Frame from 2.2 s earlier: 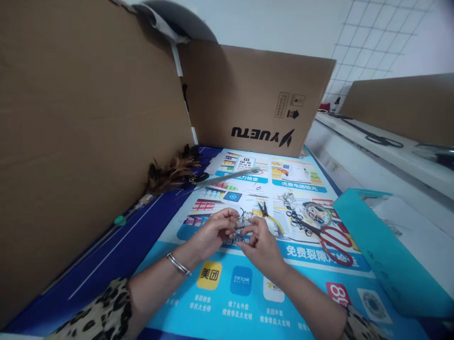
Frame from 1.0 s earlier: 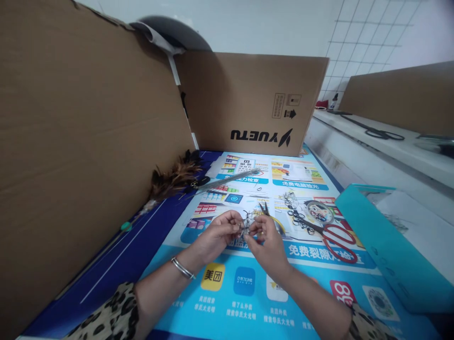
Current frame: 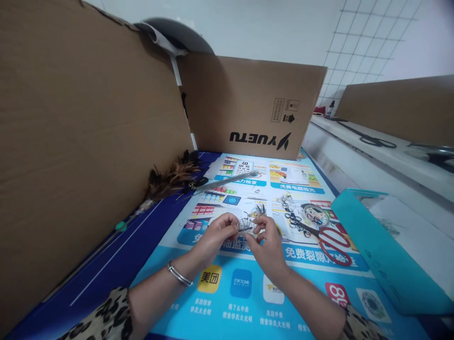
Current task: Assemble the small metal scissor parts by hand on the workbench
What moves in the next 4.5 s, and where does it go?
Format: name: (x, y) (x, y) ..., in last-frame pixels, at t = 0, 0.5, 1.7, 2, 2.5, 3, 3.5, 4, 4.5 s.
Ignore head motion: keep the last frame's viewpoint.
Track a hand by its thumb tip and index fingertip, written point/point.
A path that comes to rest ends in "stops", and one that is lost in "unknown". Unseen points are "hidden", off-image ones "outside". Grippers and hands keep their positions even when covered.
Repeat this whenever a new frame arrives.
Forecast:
left hand: (239, 226)/(238, 227) (239, 228)/(238, 229) (241, 231)/(240, 231) (240, 231)/(240, 230) (239, 227)/(238, 224) (240, 230)/(239, 229) (240, 229)/(239, 227) (241, 230)/(241, 227) (243, 235)/(244, 232)

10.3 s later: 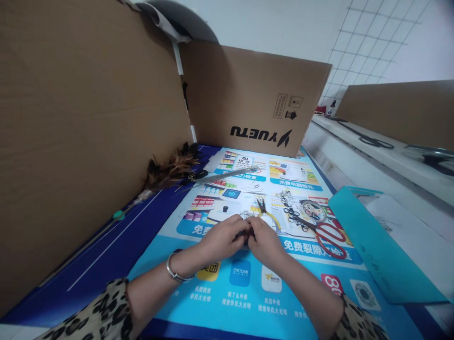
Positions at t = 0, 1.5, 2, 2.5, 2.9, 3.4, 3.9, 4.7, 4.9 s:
small metal wire clasp: (248, 230) (243, 220) (242, 220) (246, 220) (246, 220) (241, 223) (240, 221) (302, 208) (314, 206)
left hand: (242, 236)/(248, 235) (237, 216)/(238, 219) (240, 214)/(239, 220) (244, 219)/(246, 226) (245, 222)/(248, 222) (240, 224)/(245, 221) (238, 221)/(243, 217) (239, 217)/(238, 216) (239, 217)/(239, 216)
right hand: (255, 236)/(246, 226) (255, 221)/(249, 217) (248, 228)/(244, 228) (252, 222)/(250, 225) (250, 227)/(244, 221) (247, 232)/(241, 222) (246, 234)/(240, 221) unknown

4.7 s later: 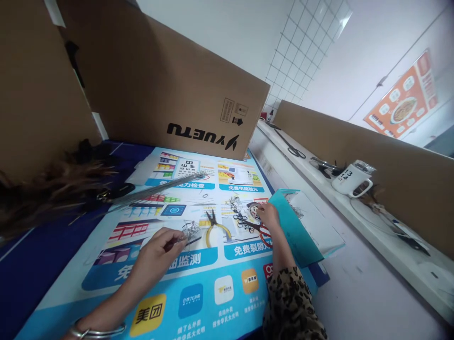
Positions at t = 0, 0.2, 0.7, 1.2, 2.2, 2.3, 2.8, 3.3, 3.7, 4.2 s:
small metal wire clasp: (249, 213) (257, 208) (260, 206) (258, 206) hidden hidden hidden hidden hidden hidden
small metal wire clasp: hidden hidden hidden hidden (177, 225) (176, 227) (178, 228) (180, 227) (187, 230) (187, 232)
left hand: (186, 241)/(184, 238) (186, 241)/(185, 239) (185, 240)/(185, 235) (185, 240)/(185, 235) (172, 233)/(176, 232) (172, 234)/(176, 232) (175, 233)/(178, 230) (176, 232)/(179, 229) (181, 233)/(184, 232) (183, 236)/(187, 235)

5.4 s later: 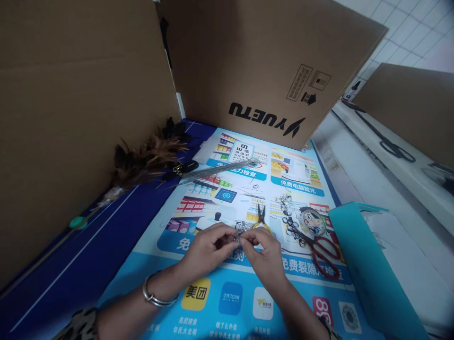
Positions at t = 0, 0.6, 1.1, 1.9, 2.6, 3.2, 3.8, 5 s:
left hand: (235, 241)/(237, 237) (234, 237)/(240, 235) (233, 236)/(237, 234) (233, 235)/(234, 237) (233, 236)/(234, 239) (234, 235)/(233, 237) (232, 232)/(231, 233) (235, 241)/(241, 236)

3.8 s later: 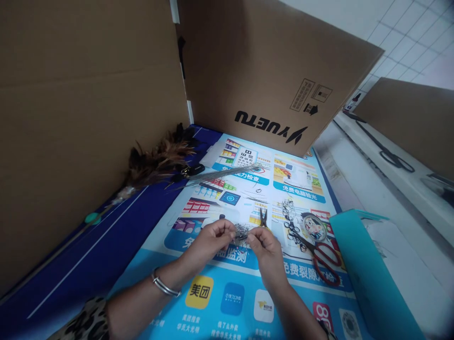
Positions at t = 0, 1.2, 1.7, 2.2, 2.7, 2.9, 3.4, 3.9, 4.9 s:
small metal wire clasp: (241, 234) (244, 237) (241, 237) (238, 232) (240, 236) (237, 243) (237, 239) (235, 242) (240, 249)
left hand: (237, 233)/(235, 234) (239, 241)/(245, 237) (236, 236)/(241, 234) (232, 229)/(233, 235) (233, 236)/(237, 239) (234, 237)/(237, 241) (230, 230)/(234, 235) (229, 230)/(231, 236) (237, 247)/(237, 251)
right hand: (252, 235)/(250, 239) (252, 237)/(250, 239) (247, 239)/(245, 240) (248, 238)/(244, 236) (245, 242)/(242, 244) (240, 248)/(237, 250) (247, 245)/(244, 247) (245, 247)/(245, 249) (244, 251)/(243, 255)

